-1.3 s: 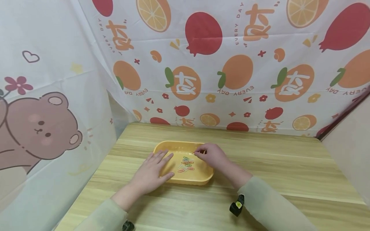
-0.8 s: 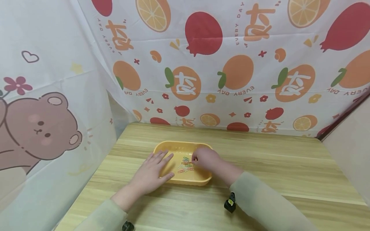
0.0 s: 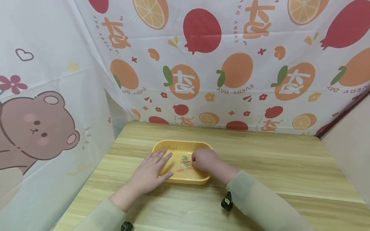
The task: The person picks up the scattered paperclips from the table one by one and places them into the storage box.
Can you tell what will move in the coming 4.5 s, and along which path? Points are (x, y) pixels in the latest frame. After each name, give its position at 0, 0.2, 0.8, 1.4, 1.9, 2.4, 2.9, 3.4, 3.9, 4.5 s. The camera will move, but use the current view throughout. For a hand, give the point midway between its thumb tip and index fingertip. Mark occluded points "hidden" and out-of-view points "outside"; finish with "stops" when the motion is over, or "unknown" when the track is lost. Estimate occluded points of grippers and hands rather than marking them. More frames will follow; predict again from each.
right hand: (184, 165) (181, 164) (180, 154) (195, 150) (219, 157) (232, 167) (229, 172) (229, 174) stops

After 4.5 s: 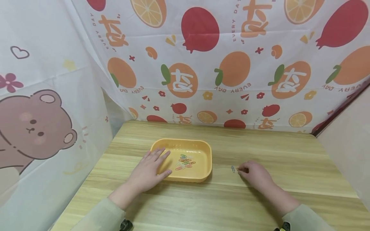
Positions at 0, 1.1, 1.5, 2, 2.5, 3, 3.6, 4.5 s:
red paperclip: (238, 169) (238, 170) (237, 169) (236, 163) (230, 159) (215, 150) (195, 147) (192, 164)
right hand: (229, 173) (230, 172) (229, 172) (227, 165) (221, 161) (205, 152) (185, 149) (185, 168)

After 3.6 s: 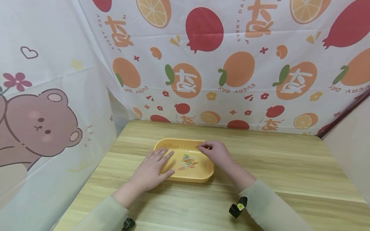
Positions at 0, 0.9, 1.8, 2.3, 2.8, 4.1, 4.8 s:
red paperclip: (198, 147) (195, 165) (195, 164) (197, 166) stops
right hand: (188, 149) (188, 168) (186, 163) (185, 154) (200, 148) (226, 168) (227, 172)

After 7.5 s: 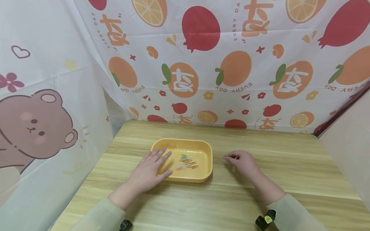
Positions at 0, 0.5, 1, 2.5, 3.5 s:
blue paperclip: (225, 157) (212, 149) (196, 145) hidden hidden
right hand: (215, 158) (202, 151) (185, 147) (186, 160) (180, 151)

